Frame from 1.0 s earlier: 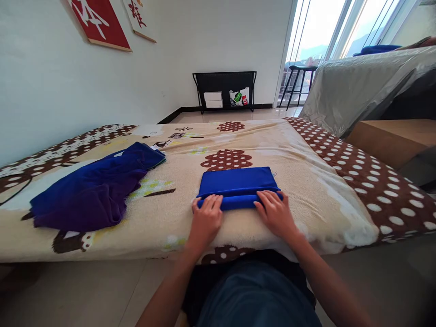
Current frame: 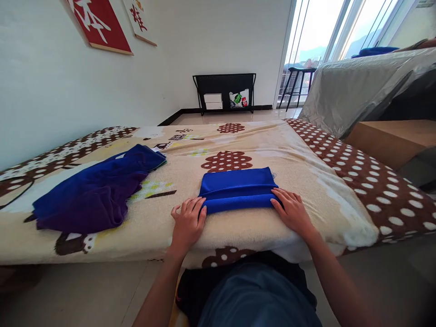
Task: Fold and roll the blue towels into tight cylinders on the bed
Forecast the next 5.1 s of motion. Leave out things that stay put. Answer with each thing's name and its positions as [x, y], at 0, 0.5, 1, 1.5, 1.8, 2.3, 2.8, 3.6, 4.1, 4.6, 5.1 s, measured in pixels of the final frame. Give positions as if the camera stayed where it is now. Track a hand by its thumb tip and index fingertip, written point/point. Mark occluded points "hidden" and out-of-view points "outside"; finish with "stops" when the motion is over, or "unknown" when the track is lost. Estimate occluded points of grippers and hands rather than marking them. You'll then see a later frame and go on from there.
left hand: [205, 208]/[208, 200] [214, 207]/[219, 197] [209, 202]/[210, 194] [201, 208]/[203, 198] [198, 212]/[206, 201] [194, 210]/[202, 204] [233, 208]/[238, 198] [216, 203]/[218, 196] [229, 203]/[233, 196] [205, 185]/[203, 185] [205, 182]/[203, 183]
right hand: [273, 201]/[271, 191] [255, 202]/[254, 194] [265, 196]/[263, 188] [277, 201]/[274, 193] [280, 204]/[274, 193] [285, 200]/[277, 196] [246, 207]/[242, 197] [262, 200]/[261, 191] [249, 201]/[248, 193] [271, 175]/[273, 177] [272, 176]/[271, 176]

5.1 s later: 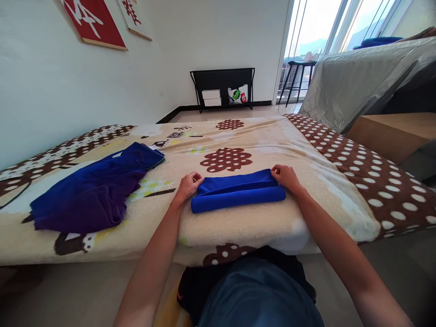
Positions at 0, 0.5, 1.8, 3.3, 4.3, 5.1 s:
blue towel with white tag: [238, 191] [237, 190] [236, 186] [234, 184] [237, 181] [256, 163]
left hand: [204, 179]/[202, 181] [202, 176]/[201, 177] [203, 204]/[210, 194] [230, 192]/[235, 177] [209, 191]/[211, 181] [262, 226]/[255, 216]
right hand: [272, 172]/[271, 173] [270, 169]/[270, 170] [272, 194]/[264, 188] [242, 190]/[236, 176] [270, 179]/[266, 173] [263, 61]/[258, 96]

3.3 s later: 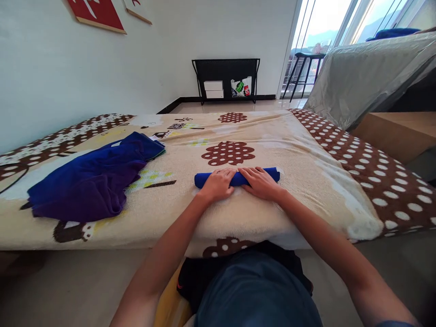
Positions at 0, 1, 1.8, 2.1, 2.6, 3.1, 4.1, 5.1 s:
blue towel with white tag: [237, 178] [240, 175] [264, 155] [268, 153] [330, 127] [355, 114] [310, 140] [314, 138]
purple towel: [92, 195] [92, 195] [92, 195] [92, 195] [92, 195] [92, 195] [102, 191] [137, 191]
loose blue towel: [72, 174] [72, 174] [72, 174] [72, 174] [72, 174] [72, 174] [72, 174] [132, 163]
left hand: [232, 186]/[237, 172] [210, 185]/[212, 174] [263, 221]/[257, 211] [263, 218]/[255, 206] [265, 224]/[259, 187] [265, 222]/[261, 190] [116, 181]/[105, 176] [192, 158]/[190, 154]
right hand: [244, 184]/[238, 170] [273, 174]/[269, 169] [289, 26]/[271, 81] [273, 121]/[253, 85] outside/[384, 13] [389, 27]/[396, 46] [325, 162]/[324, 152] [254, 182]/[245, 163]

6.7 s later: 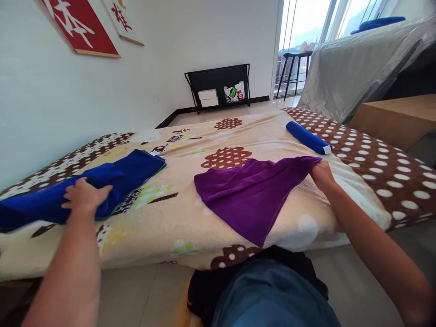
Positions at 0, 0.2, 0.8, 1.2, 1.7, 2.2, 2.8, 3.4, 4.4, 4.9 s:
purple towel: [251, 193] [249, 191] [244, 202] [239, 196] [225, 162] [236, 178] [210, 125] [232, 172] stops
loose blue towel: [110, 198] [46, 202] stops
right hand: [302, 159]/[302, 161] [296, 155]/[297, 159] [246, 167]/[236, 157] [263, 169]/[255, 168] [405, 86]/[407, 91] [399, 81]/[408, 66] [393, 76]/[381, 81] [330, 177]/[330, 169] [333, 175]/[330, 170] [333, 175]/[331, 170]

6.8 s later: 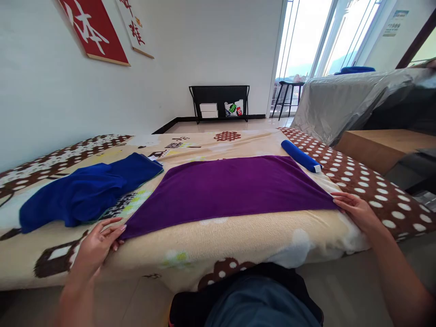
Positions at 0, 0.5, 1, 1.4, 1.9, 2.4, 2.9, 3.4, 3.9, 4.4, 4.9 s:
purple towel: [230, 188] [227, 187] [228, 192] [230, 196] [231, 199] [229, 197] [232, 191] stops
left hand: [130, 230]/[123, 220] [121, 225]/[112, 226] [120, 226]/[115, 227] [171, 167]/[169, 166] [178, 168]/[175, 168] [175, 167]/[174, 164] [214, 164]/[215, 158] [185, 170]/[182, 166] [182, 171]/[178, 168] [233, 170]/[232, 164] [240, 188]/[241, 180]
right hand: [334, 203]/[331, 195] [336, 203]/[337, 199] [338, 197]/[340, 196] [285, 159]/[282, 158] [284, 159]/[284, 158] [283, 156]/[283, 156] [246, 165]/[247, 160] [278, 160]/[280, 157] [279, 161]/[282, 158] [242, 170]/[240, 166] [243, 190]/[239, 181]

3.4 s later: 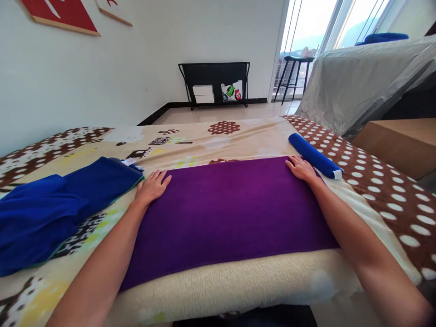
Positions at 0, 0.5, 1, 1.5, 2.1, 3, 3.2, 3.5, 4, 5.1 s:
left hand: [171, 177]/[168, 171] [167, 178]/[163, 173] [231, 178]/[230, 169] [241, 206]/[241, 192] [103, 291]/[104, 264] [248, 294]/[253, 258] [232, 237]/[243, 218] [202, 213]/[203, 196] [135, 246]/[131, 226] [224, 181]/[222, 172]
right hand: [286, 162]/[288, 157] [288, 163]/[291, 158] [242, 178]/[240, 171] [244, 208]/[238, 194] [340, 238]/[334, 217] [255, 280]/[243, 257] [246, 234]/[239, 226] [257, 211]/[254, 194] [305, 209]/[307, 193] [249, 179]/[248, 169]

